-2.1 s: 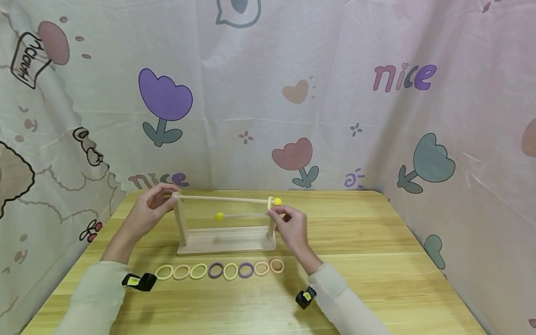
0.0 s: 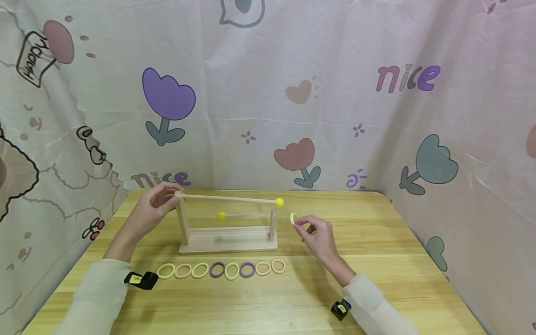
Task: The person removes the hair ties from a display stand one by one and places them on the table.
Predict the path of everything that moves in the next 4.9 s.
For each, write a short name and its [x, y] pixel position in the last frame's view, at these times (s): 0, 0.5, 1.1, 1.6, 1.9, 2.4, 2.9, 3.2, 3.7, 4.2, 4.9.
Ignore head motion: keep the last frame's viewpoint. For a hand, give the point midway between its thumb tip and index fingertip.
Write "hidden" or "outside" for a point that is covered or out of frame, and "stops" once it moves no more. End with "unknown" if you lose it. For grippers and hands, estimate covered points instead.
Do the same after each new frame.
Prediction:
pale yellow hair tie: [294, 219] [295, 227] [293, 241] [293, 251] [294, 253] [295, 259] [293, 264] stops
right hand: [289, 227] [292, 237] [290, 250] [291, 259] [292, 263] [292, 267] [289, 272] [289, 274] [288, 274] [288, 275] [288, 255]

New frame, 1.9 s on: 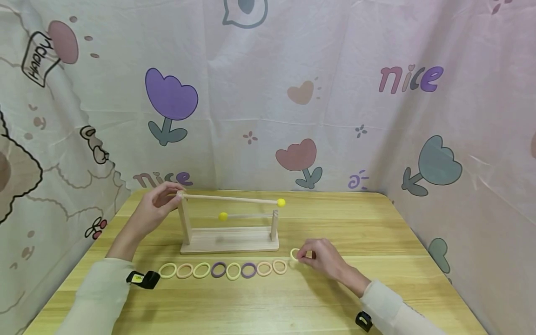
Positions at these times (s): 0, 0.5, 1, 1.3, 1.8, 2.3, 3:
pale yellow hair tie: [296, 254] [296, 259] [295, 264] stops
right hand: [294, 263] [294, 268] [291, 273] [290, 274] [290, 275] [289, 275] [290, 256]

